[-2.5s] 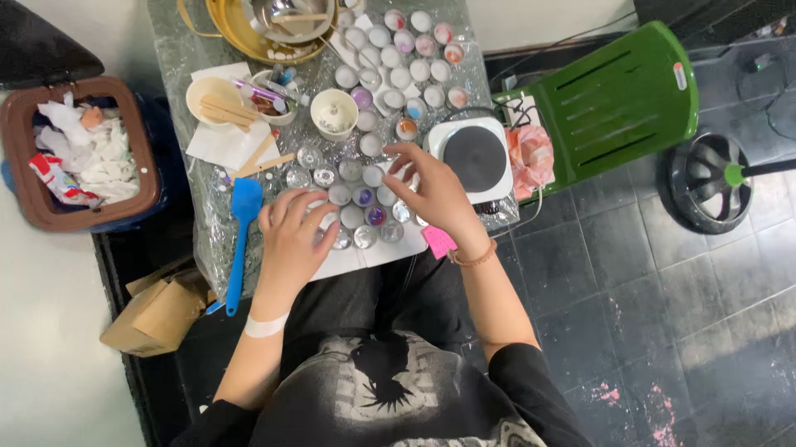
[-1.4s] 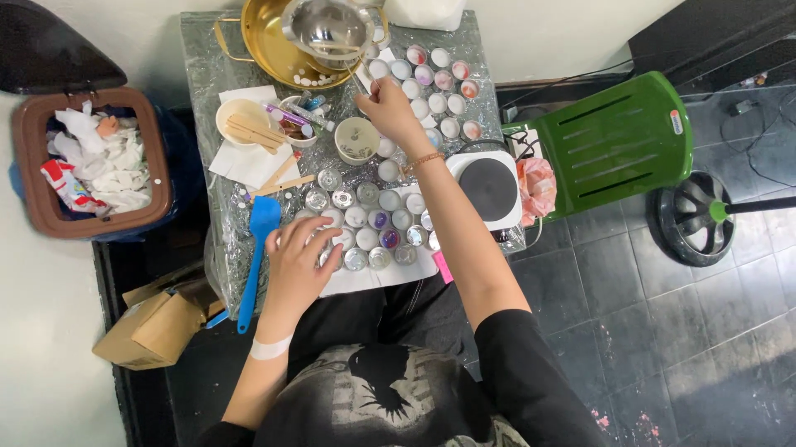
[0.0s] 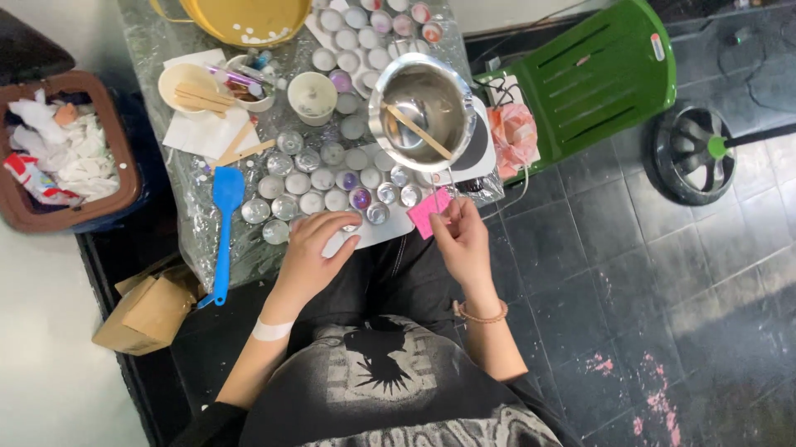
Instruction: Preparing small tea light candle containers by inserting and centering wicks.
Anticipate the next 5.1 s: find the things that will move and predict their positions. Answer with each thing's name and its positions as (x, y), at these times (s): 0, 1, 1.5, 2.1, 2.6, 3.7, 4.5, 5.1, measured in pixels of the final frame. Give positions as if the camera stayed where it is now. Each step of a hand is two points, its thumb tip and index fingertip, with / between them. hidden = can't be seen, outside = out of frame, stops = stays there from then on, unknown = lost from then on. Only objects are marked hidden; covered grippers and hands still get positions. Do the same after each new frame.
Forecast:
steel melting pot with wire handle: (420, 112) (473, 129) stops
wooden stirring stick: (418, 130) (467, 144) (469, 145) (466, 121) (438, 171) (220, 167) (244, 149) (244, 149)
left hand: (358, 240)/(357, 223) (328, 246)/(327, 233) (324, 248)/(322, 234) (303, 248)/(299, 235) (345, 251)/(344, 237) (195, 199)/(190, 205) (193, 179)/(185, 172) (186, 160)/(157, 142)
right hand: (434, 217)/(450, 219) (485, 212)/(494, 205) (521, 180)/(533, 173) (496, 137)/(506, 135) (444, 211)/(435, 205) (394, 237)/(392, 231) (389, 244)/(389, 240) (389, 247)/(390, 242)

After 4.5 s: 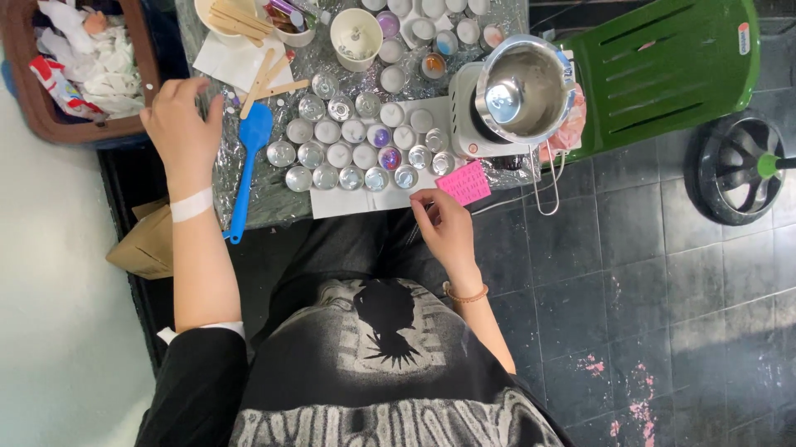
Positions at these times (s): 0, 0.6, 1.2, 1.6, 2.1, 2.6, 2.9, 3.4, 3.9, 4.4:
white sticker sheet: (228, 60) (228, 60) (222, 61) (227, 76) (398, 153) (387, 163) (377, 166) (312, 142) (255, 60) (247, 76)
left hand: (219, 103)/(211, 94) (213, 82)/(184, 58) (193, 80)/(188, 80) (191, 90)/(184, 84) (364, 159)/(357, 129) (387, 179)/(382, 151) (382, 188)/(376, 158) (327, 162)/(317, 141) (269, 83)/(253, 56) (318, 122)/(306, 100)
right hand: (413, 203)/(415, 199) (413, 206)/(414, 201) (410, 210)/(409, 206) (405, 208)/(405, 200) (401, 172)/(417, 150) (407, 172)/(406, 155) (396, 174)/(399, 165) (397, 178)/(399, 171) (406, 170)/(408, 165) (397, 172)/(398, 169)

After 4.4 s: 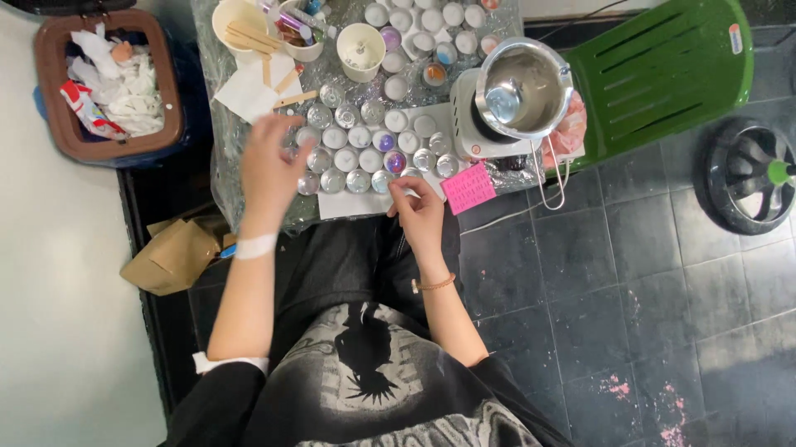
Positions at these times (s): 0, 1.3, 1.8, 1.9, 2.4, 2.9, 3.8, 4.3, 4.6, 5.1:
left hand: (313, 144)/(301, 124) (371, 186)/(370, 181) (374, 182)/(371, 177) (374, 181)/(372, 176) (375, 186)/(381, 176) (380, 188)/(379, 180) (389, 185)/(391, 177) stops

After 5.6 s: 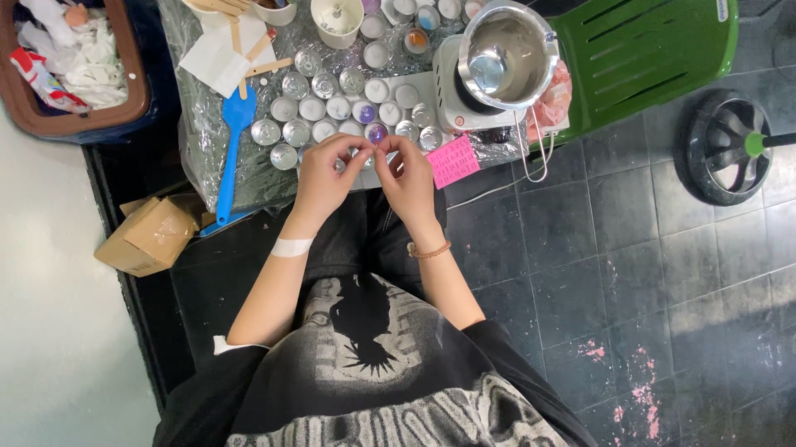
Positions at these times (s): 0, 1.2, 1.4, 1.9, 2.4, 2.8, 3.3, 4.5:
small wick with metal tab: hidden hidden hidden (327, 17) (343, 138) (342, 145) (345, 145) (338, 148)
left hand: (369, 153)/(369, 145) (301, 135)/(302, 130) (302, 135)/(303, 130) (295, 122)/(295, 115) (328, 149)/(321, 138) (333, 154)/(325, 144) stops
right hand: (377, 152)/(382, 148) (346, 12)/(349, 14) (351, 19)/(350, 22) (329, 15)/(332, 12) (358, 128)/(357, 125) (356, 134)/(353, 133) (358, 135)/(353, 134) (344, 154)/(349, 144)

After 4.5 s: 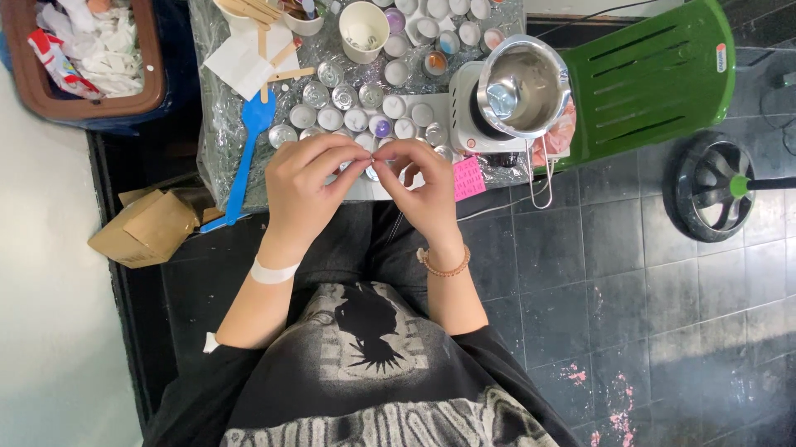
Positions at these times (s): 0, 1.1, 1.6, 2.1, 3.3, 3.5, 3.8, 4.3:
small wick with metal tab: (373, 159) (372, 160) (370, 161) (374, 164) (378, 173) stops
left hand: (369, 162)/(362, 155) (366, 169)/(368, 147) (365, 165)/(368, 152) (369, 169)/(367, 154) (374, 175)/(367, 166) (375, 176)/(370, 167) stops
right hand: (375, 165)/(382, 156) (382, 161)/(382, 155) (377, 165)/(377, 158) (381, 165)/(377, 163) (383, 176)/(385, 169) (384, 179)/(387, 173) stops

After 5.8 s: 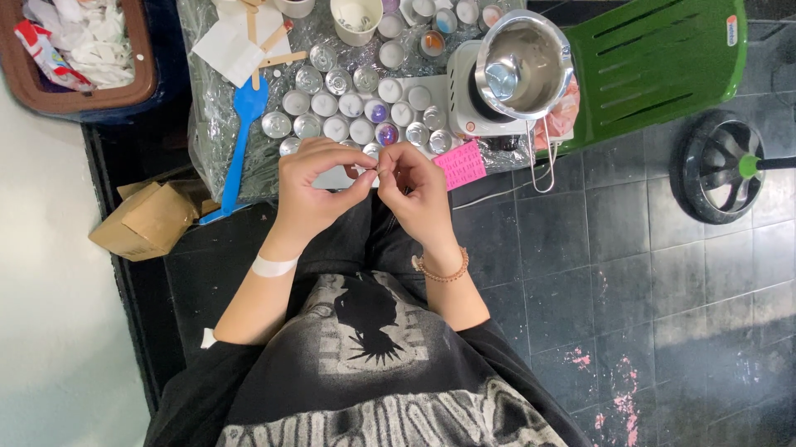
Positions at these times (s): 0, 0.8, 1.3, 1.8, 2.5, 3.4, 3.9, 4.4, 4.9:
small wick with metal tab: (376, 171) (376, 173) (377, 181) (380, 182) (380, 187) (390, 184) (392, 180) (387, 179) (382, 180)
left hand: (371, 172)/(368, 164) (371, 181)/(371, 166) (372, 187)/(372, 168) (375, 190)/(374, 173) (378, 194)/(377, 179) (384, 187)/(380, 175) (385, 187)/(384, 177) (383, 183)/(379, 171) (379, 180)/(375, 170)
right hand: (379, 168)/(383, 169) (384, 174)/(386, 169) (383, 178)/(386, 174) (384, 180)/(390, 176) (387, 187)/(397, 183) (390, 188)/(399, 181) (392, 187)/(397, 181) (389, 183)/(392, 180) (388, 181)/(389, 177)

